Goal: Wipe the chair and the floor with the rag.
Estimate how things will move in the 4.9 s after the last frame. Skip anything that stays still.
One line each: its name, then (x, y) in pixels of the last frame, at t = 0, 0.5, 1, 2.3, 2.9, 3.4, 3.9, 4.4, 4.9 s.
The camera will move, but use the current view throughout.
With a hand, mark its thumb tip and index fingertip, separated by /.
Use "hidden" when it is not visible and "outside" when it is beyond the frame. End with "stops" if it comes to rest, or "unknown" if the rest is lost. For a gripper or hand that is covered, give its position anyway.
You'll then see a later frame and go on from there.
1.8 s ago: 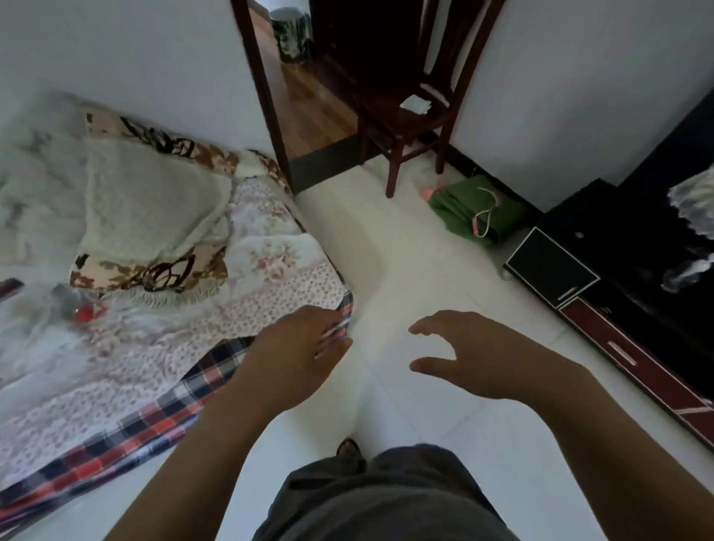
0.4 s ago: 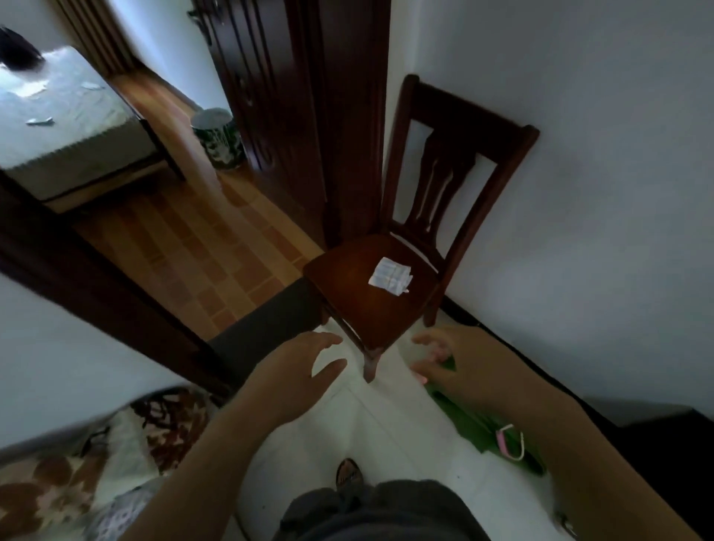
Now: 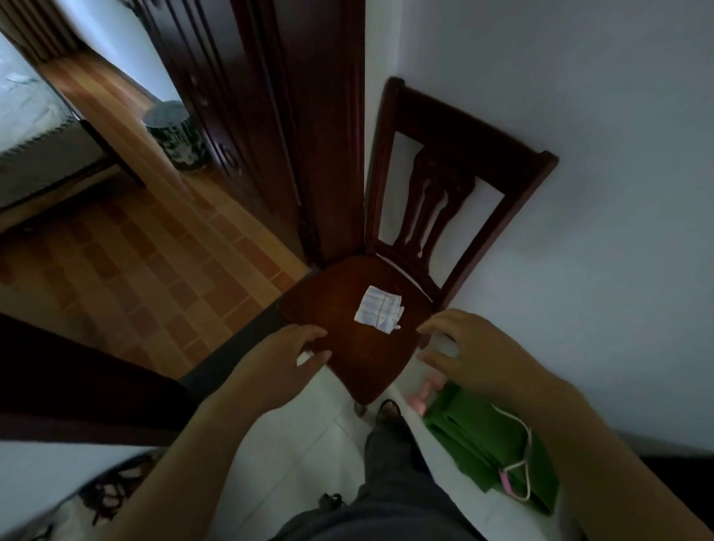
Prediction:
white checked rag: (379, 309) (379, 309) (376, 308) (390, 337) (408, 363) outside outside outside outside
left hand: (332, 349)/(329, 324) (348, 246)/(346, 233) (352, 283)/(350, 272) (356, 285)/(355, 269) (382, 280)/(401, 267) (539, 496)/(576, 492) outside outside outside
right hand: (412, 352)/(411, 328) (387, 243)/(384, 233) (370, 278)/(372, 263) (380, 296)/(384, 288) (399, 310)/(414, 303) outside outside outside unknown

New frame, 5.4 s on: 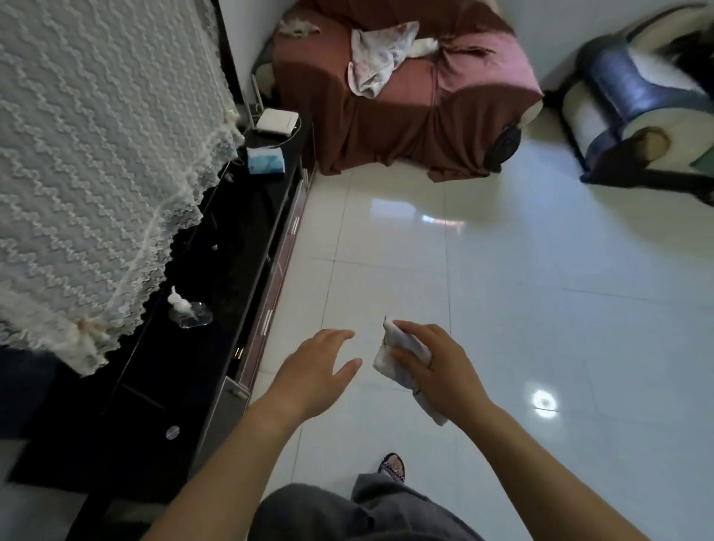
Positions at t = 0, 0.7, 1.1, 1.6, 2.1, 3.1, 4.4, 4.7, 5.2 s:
white checked rag: (403, 359) (440, 195) (438, 133) (441, 116) (395, 224) (360, 269) (342, 265) stops
left hand: (361, 355)/(356, 326) (408, 191)/(399, 182) (412, 129)/(401, 125) (415, 129)/(399, 132) (380, 236)/(368, 237) (360, 287)/(350, 284) (337, 280)/(325, 279) (337, 280)/(325, 279) (327, 267)/(315, 264)
right hand: (397, 340)/(390, 326) (436, 178)/(428, 180) (434, 119)/(425, 127) (433, 114)/(429, 112) (388, 219)/(386, 225) (361, 274)/(355, 270) (342, 270)/(337, 266) (338, 265)/(333, 261) (343, 265)/(338, 259)

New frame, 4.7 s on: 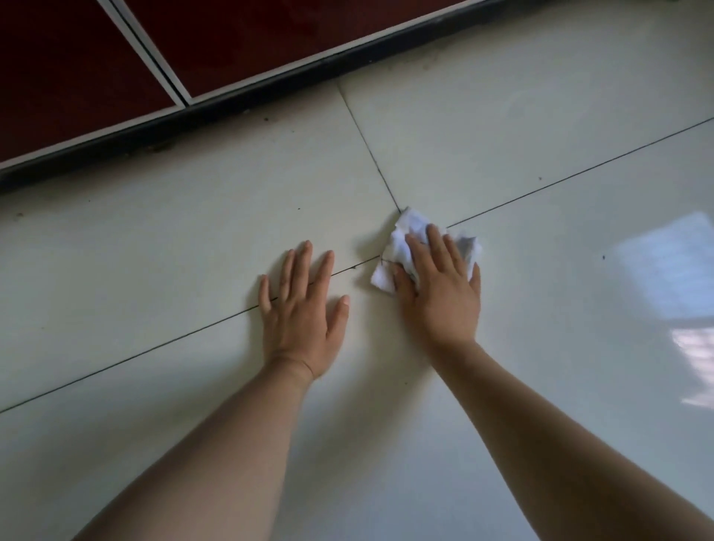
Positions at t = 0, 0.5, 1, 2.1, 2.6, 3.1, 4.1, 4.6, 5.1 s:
white checked rag: (422, 252) (438, 267) (440, 264) (494, 178) (473, 139) (450, 159) (389, 192) (323, 257) (309, 250)
left hand: (341, 297)/(326, 255) (371, 231)/(361, 191) (370, 234)/(363, 195) (416, 193)/(410, 159) (410, 191)/(412, 161) (339, 222)/(317, 192) (199, 289)/(185, 259) (186, 309)/(168, 277) (187, 308)/(169, 276)
right hand: (399, 266)/(408, 238) (417, 282)/(430, 250) (416, 274)/(432, 247) (468, 191)/(474, 166) (452, 154)/(455, 130) (424, 172)/(430, 147) (365, 206)/(371, 178) (301, 283)/(305, 251) (285, 276)/(289, 244)

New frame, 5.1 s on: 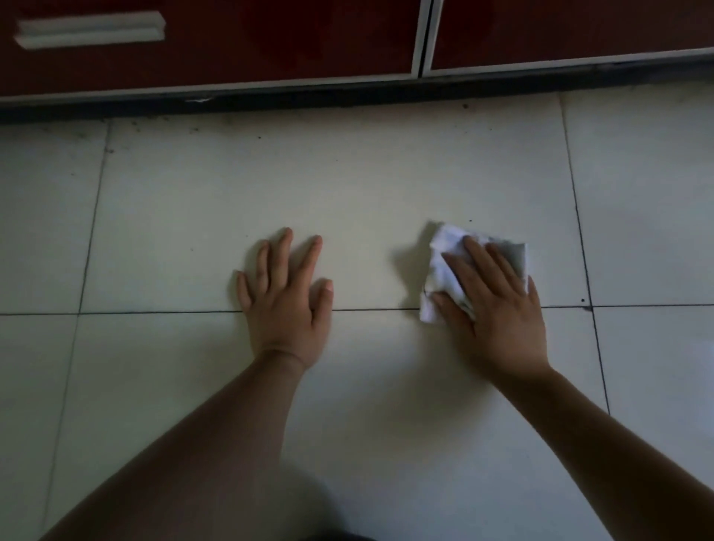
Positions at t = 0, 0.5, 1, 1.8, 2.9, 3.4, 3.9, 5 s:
white checked rag: (471, 273) (428, 280) (419, 286) (404, 251) (327, 308) (282, 195) (282, 253) (282, 268)
left hand: (325, 283)/(314, 242) (324, 284)/(313, 241) (324, 284)/(314, 241) (214, 307)/(177, 274) (204, 308)/(167, 281) stops
right hand: (437, 292)/(446, 255) (401, 301)/(405, 265) (396, 304)/(395, 269) (371, 270)/(389, 231) (311, 336)/(305, 297) (253, 210)/(262, 175) (265, 274)/(262, 248) (260, 293)/(260, 260)

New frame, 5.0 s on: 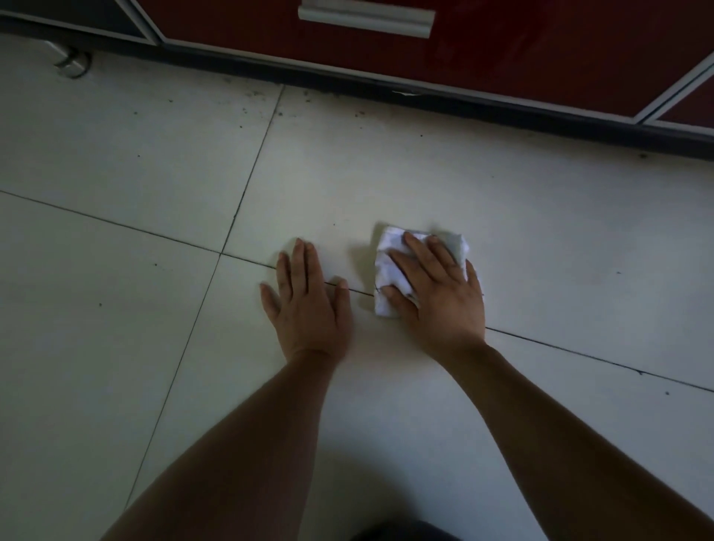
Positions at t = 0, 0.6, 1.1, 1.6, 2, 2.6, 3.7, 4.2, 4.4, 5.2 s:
white checked rag: (417, 267) (397, 233) (356, 239) (403, 274) (585, 330) (587, 327) (609, 309) (602, 307) (603, 312) (438, 338)
left hand: (338, 281)/(305, 245) (306, 269)/(289, 228) (307, 270)/(290, 229) (305, 268)/(288, 226) (371, 289)/(365, 247) (480, 319)/(478, 273) (478, 317)/(474, 272) (479, 317)/(472, 272) (479, 319)/(475, 274) (308, 316)/(307, 253)
right hand: (393, 284)/(395, 252) (369, 247)/(372, 216) (341, 260)/(333, 230) (382, 295)/(380, 262) (556, 343)/(567, 308) (545, 336)/(553, 300) (581, 331)/(575, 292) (562, 324)/(561, 288) (562, 323)/(563, 288) (398, 339)/(425, 302)

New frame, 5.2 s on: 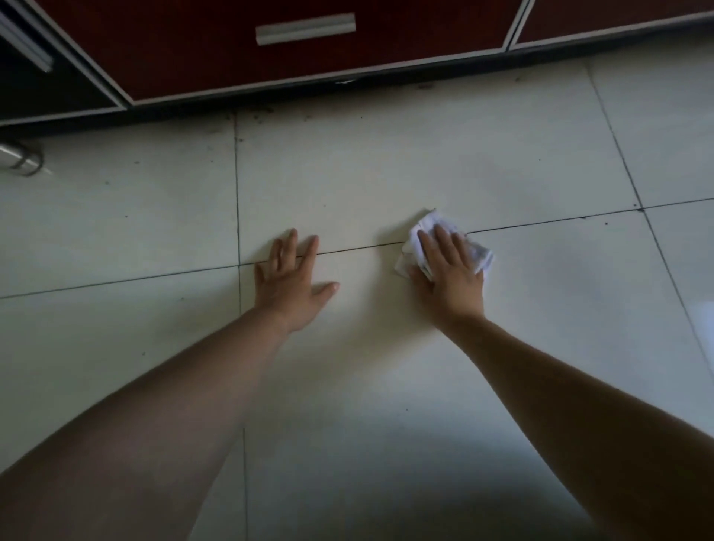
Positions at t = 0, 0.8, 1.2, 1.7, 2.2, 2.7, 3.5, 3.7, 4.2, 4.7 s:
white checked rag: (442, 250) (362, 242) (317, 239) (355, 266) (345, 257) (343, 255) hidden hidden hidden hidden
left hand: (335, 282)/(313, 234) (298, 311)/(271, 262) (289, 315)/(246, 270) (282, 321)/(248, 273) (254, 331)/(233, 294) (277, 327)/(262, 285) unknown
right hand: (414, 264)/(421, 230) (341, 260)/(344, 226) (299, 264)/(284, 239) (342, 285)/(327, 261) (330, 287)/(318, 252) (320, 287)/(314, 253) unknown

